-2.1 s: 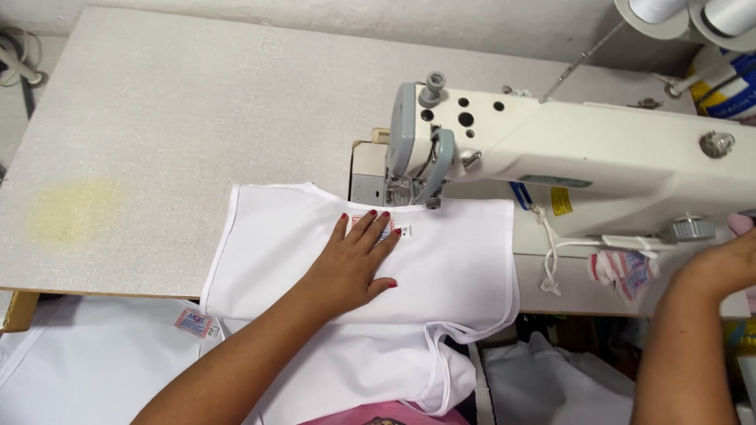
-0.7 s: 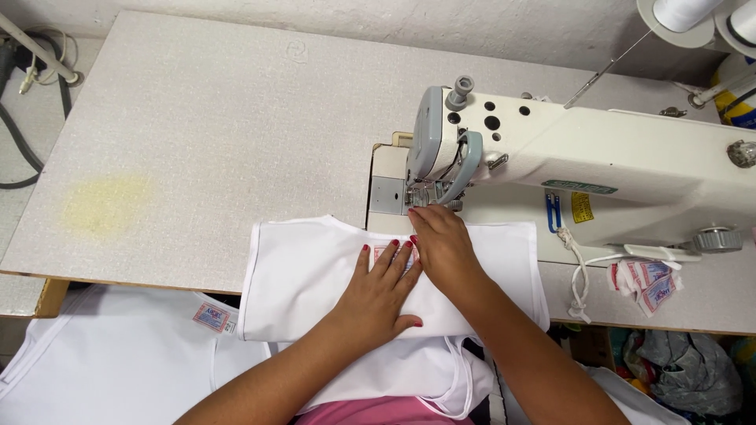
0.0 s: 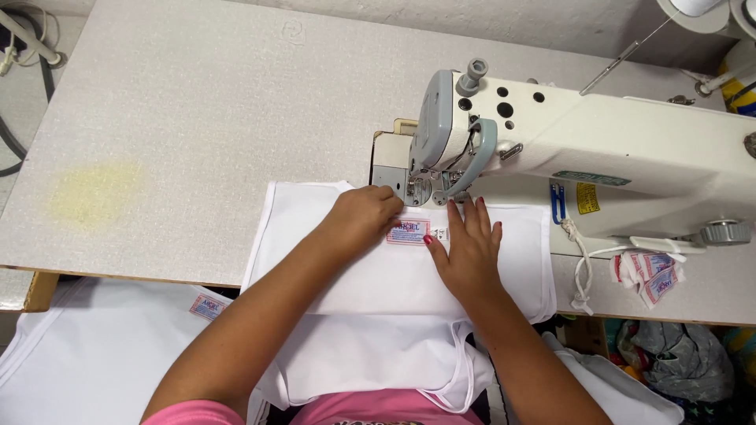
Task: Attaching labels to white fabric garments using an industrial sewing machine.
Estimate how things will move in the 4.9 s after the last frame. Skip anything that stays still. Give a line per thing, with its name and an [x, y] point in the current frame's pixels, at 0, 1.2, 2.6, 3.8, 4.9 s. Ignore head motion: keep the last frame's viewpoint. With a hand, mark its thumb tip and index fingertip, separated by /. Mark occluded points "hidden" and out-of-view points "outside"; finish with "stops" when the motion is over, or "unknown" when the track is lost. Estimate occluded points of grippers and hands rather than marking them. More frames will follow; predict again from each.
left hand: [396, 220]/[400, 211] [385, 212]/[392, 215] [393, 223]/[396, 220] [388, 218]/[392, 217] [382, 231]/[390, 228]
right hand: [432, 237]/[449, 205] [403, 235]/[399, 232] [399, 239]/[407, 228] [400, 239]/[402, 230] [395, 259]/[387, 241]

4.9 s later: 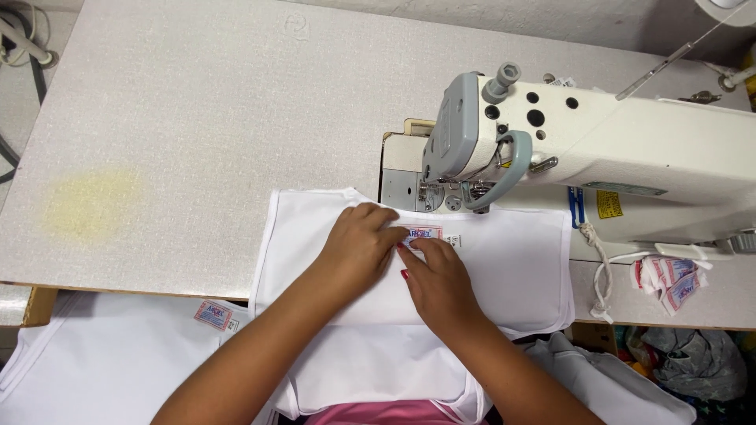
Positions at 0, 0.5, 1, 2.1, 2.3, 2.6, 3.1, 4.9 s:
white sleeveless garment: [404, 297] [406, 302] [434, 281] [435, 280] [435, 279] [438, 276] [435, 278] [429, 288]
left hand: [395, 242]/[404, 237] [399, 261]/[402, 233] [421, 236]/[425, 211] [420, 230]/[426, 206] [420, 230]/[426, 208] [417, 232]/[428, 215] [416, 233]/[426, 214] [420, 243]/[429, 209]
right hand: [409, 270]/[400, 251] [409, 270]/[399, 246] [432, 247]/[422, 223] [435, 238]/[424, 212] [435, 244]/[425, 218] [657, 262]/[674, 245] [671, 260]/[709, 243] unknown

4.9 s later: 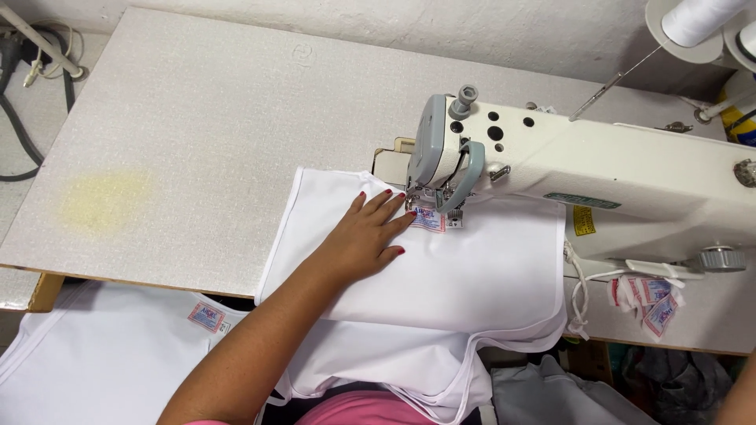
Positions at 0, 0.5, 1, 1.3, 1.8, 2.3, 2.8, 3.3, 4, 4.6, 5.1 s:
white sleeveless garment: [411, 289] [418, 288] [391, 319] [396, 311] [395, 309] [391, 310] [388, 315] [386, 314] [386, 315] [385, 316] [376, 322]
blue thread snips: hidden hidden [566, 225] [559, 220] [563, 242] [436, 257] [438, 271] [429, 269] [395, 269] [443, 234] [428, 374]
left hand: [403, 246]/[414, 216] [406, 247]/[417, 218] [375, 321]/[387, 280] [412, 250]/[431, 245] [407, 236]/[405, 240] [411, 234]/[405, 238] [394, 256]/[389, 254] [379, 242]/[377, 245] [376, 233]/[379, 237] [376, 223]/[381, 228] [386, 248]/[401, 232]

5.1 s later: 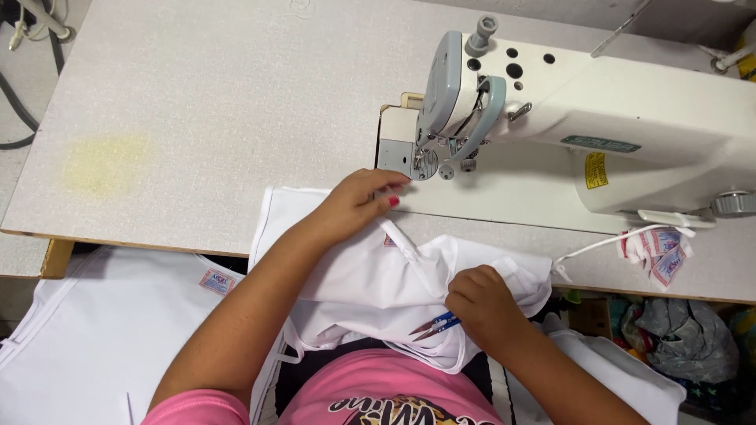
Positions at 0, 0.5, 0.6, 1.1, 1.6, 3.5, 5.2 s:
white sleeveless garment: [384, 277] [386, 283] [386, 284] [388, 282] [381, 282] outside [137, 323]
white sleeveless garment: [614, 375] [614, 375] [614, 375] [614, 375] [614, 375] hidden [609, 400]
blue thread snips: [437, 325] [455, 286] [463, 270] [432, 253] hidden [562, 193] [562, 193]
left hand: [393, 204]/[407, 188] [409, 219]/[406, 228] [412, 217]/[407, 225] [402, 200]/[405, 207] [390, 187]/[393, 193] outside [312, 271]/[304, 259]
right hand: [466, 299]/[457, 310] [449, 299]/[461, 295] [453, 276]/[475, 288] [450, 255]/[458, 285] [418, 234]/[422, 257] outside [551, 391]/[550, 397]

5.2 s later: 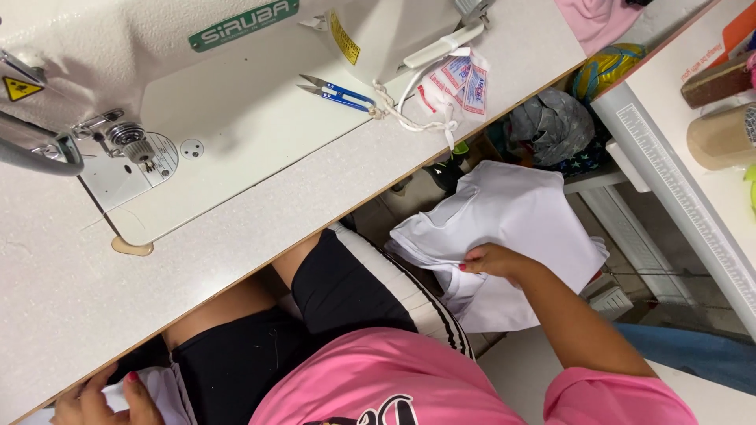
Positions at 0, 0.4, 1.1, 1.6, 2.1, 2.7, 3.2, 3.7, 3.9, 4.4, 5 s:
white sleeveless garment: [502, 242] [502, 240] [460, 272] [397, 311] [195, 291] [221, 382] [266, 346] [223, 342] [204, 315] [204, 315] [208, 302]
left hand: [127, 370]/[110, 362] [205, 355]/[204, 343] [376, 324]/[364, 273] outside outside outside outside/[157, 405] outside outside [130, 173]/[123, 179] outside
right hand: [459, 267]/[462, 270] [511, 233]/[508, 229] [570, 352]/[472, 324] [552, 220]/[418, 176] [351, 245]/[394, 195] [369, 240]/[381, 196] [376, 255]/[355, 233] [373, 184]/[369, 182] [299, 131]/[287, 106] [185, 156]/[189, 149] [158, 182]/[110, 178]

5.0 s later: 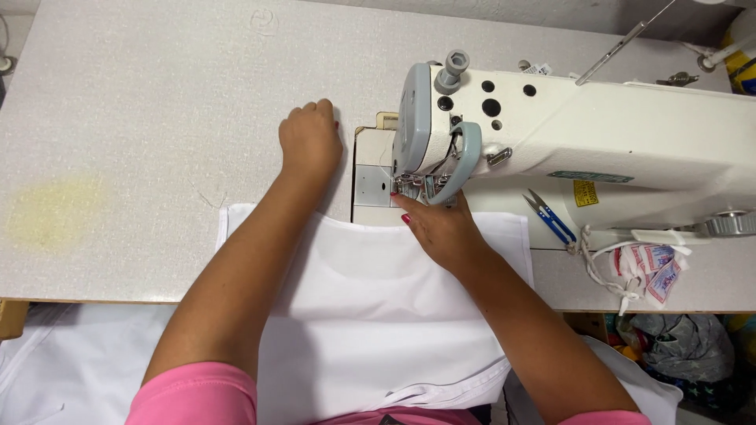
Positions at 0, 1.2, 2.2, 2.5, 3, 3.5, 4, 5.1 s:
white sleeveless garment: [378, 309] [361, 280] stops
red and blue brand label: hidden hidden [425, 350] [397, 291] [391, 324] [393, 312] [396, 304] [374, 218]
left hand: [328, 128]/[326, 125] [355, 299]/[356, 253] [426, 333]/[443, 300] [389, 284]/[382, 279] [378, 305]/[386, 299] [382, 302]/[394, 290] [393, 299]/[395, 294] [379, 196]/[381, 188]
right hand: [412, 211]/[391, 193] [553, 277]/[548, 262] [454, 337]/[432, 344] [427, 297]/[414, 283] [405, 313]/[423, 324] [402, 307]/[404, 294] [410, 300]/[402, 293] [406, 227]/[386, 218]

